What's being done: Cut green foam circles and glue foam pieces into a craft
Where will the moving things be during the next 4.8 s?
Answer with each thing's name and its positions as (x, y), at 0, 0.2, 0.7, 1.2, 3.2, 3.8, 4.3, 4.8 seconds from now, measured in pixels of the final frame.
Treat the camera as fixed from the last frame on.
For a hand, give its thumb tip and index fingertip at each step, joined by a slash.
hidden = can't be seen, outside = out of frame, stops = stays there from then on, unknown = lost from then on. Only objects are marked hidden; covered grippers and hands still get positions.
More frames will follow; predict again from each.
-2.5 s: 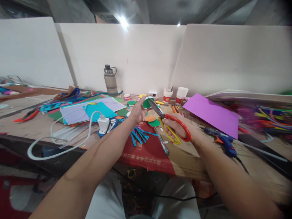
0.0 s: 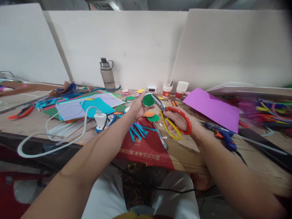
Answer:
right hand: (160, 114)/(167, 120) (160, 113)/(167, 120) (162, 115)/(167, 121) (163, 116)/(169, 123) (157, 113)/(162, 118) stops

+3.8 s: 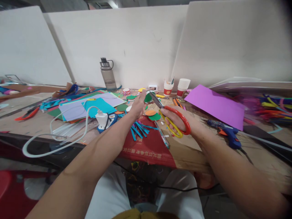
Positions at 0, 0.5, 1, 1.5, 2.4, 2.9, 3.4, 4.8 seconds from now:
red and yellow handled scissors: (167, 112) (167, 112) (168, 112) (172, 109) stops
left hand: (146, 88)/(154, 89) (146, 89)/(154, 89) (146, 89)/(154, 89) (138, 86)/(148, 94) (140, 84)/(149, 96) (143, 85)/(150, 94) (142, 85)/(149, 94) (145, 86)/(151, 97)
right hand: (159, 110)/(165, 118) (160, 109)/(166, 119) (159, 113)/(164, 118) (168, 109)/(165, 106) (172, 111)/(166, 103) (171, 111)/(166, 104) (171, 112)/(167, 105) (173, 110)/(165, 102)

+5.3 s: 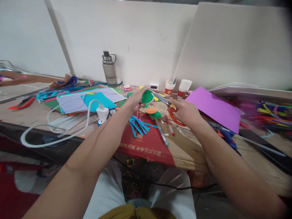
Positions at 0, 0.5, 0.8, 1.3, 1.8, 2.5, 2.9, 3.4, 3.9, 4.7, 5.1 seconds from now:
red and yellow handled scissors: (171, 107) (172, 107) (172, 107) (171, 107) (170, 108) (178, 116) (188, 116) stops
white-rimmed cup ring with green foam: (147, 97) (146, 96) (145, 96) (145, 96) (144, 98) (152, 100) (158, 104) (163, 109) (157, 102) (165, 109) (162, 100)
left hand: (148, 84)/(152, 93) (147, 84)/(150, 93) (146, 85)/(149, 93) (146, 85)/(149, 93) (146, 86)/(150, 95) (153, 88)/(159, 96) (161, 95)/(165, 100) (167, 101)/(169, 107) (156, 91)/(164, 98) (166, 102)/(170, 105) (159, 95)/(161, 95)
right hand: (173, 108)/(167, 100) (172, 108)/(167, 100) (171, 109)/(166, 102) (175, 109)/(167, 100) (172, 109)/(166, 102) (177, 112)/(178, 112) (171, 102)/(169, 94) (169, 102)/(167, 104) (177, 99)/(174, 102) (168, 102)/(167, 104) (171, 96)/(169, 101)

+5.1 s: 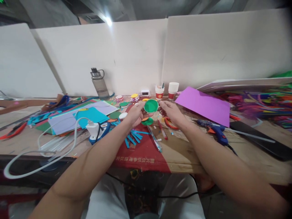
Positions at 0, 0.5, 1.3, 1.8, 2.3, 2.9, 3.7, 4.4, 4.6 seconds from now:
white-rimmed cup ring with green foam: (151, 107) (154, 111) (129, 96) (133, 99) (136, 100) (144, 102) (148, 104) stops
green foam disc with red rim: (148, 122) (148, 122) (148, 122) (148, 122) (154, 120) (154, 102) (151, 104) stops
left hand: (147, 102)/(150, 102) (145, 98)/(150, 108) (116, 88)/(132, 89) (124, 91)/(137, 92) (131, 93)/(140, 94) (140, 100)/(145, 94) (149, 108)/(152, 95) stops
right hand: (158, 102)/(158, 107) (160, 108)/(156, 106) (158, 110)/(155, 110) (148, 126)/(147, 118) (157, 124)/(154, 114) (155, 110)/(155, 98) (153, 112)/(153, 98) stops

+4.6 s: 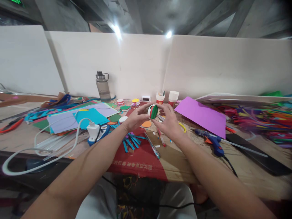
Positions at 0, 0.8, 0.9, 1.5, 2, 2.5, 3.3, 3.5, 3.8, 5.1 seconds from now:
green foam disc with red rim: (154, 112) (148, 110) (148, 109) (153, 111) (152, 112) (148, 109) (153, 111) (152, 111) (152, 111) (156, 114)
left hand: (151, 116)/(155, 103) (147, 108)/(151, 105) (147, 107)/(150, 104) (153, 115)/(154, 101) (155, 115)/(155, 103) (148, 109)/(150, 106) (152, 110)/(154, 108) (150, 110)/(154, 108) (149, 110)/(154, 110) (157, 117)/(157, 117)

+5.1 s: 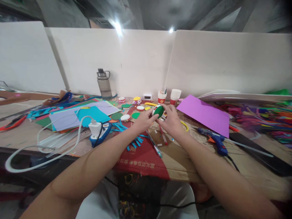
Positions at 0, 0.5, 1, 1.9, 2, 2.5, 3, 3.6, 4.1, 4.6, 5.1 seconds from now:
green foam disc with red rim: (158, 112) (158, 112) (157, 112) (153, 109) (152, 108) (144, 102) stops
red pen: (164, 136) (164, 136) (164, 136) (164, 136) (164, 136) (164, 136) (164, 136) (163, 120) (168, 116) (177, 117) (177, 117)
left hand: (159, 115)/(159, 115) (159, 115)/(161, 114) (156, 113)/(158, 114) (154, 109)/(153, 106) (153, 108)/(152, 105) (143, 103)/(144, 101) (141, 103)/(140, 101) (144, 103)/(140, 103) (145, 105)/(141, 102) stops
right hand: (156, 118)/(158, 104) (156, 118)/(159, 105) (155, 118)/(159, 105) (157, 117)/(158, 105) (157, 117)/(159, 105) (165, 110)/(164, 104) (165, 127)/(159, 131) (163, 124)/(162, 123) (164, 115)/(160, 114) (155, 132)/(146, 134) (156, 134)/(152, 135)

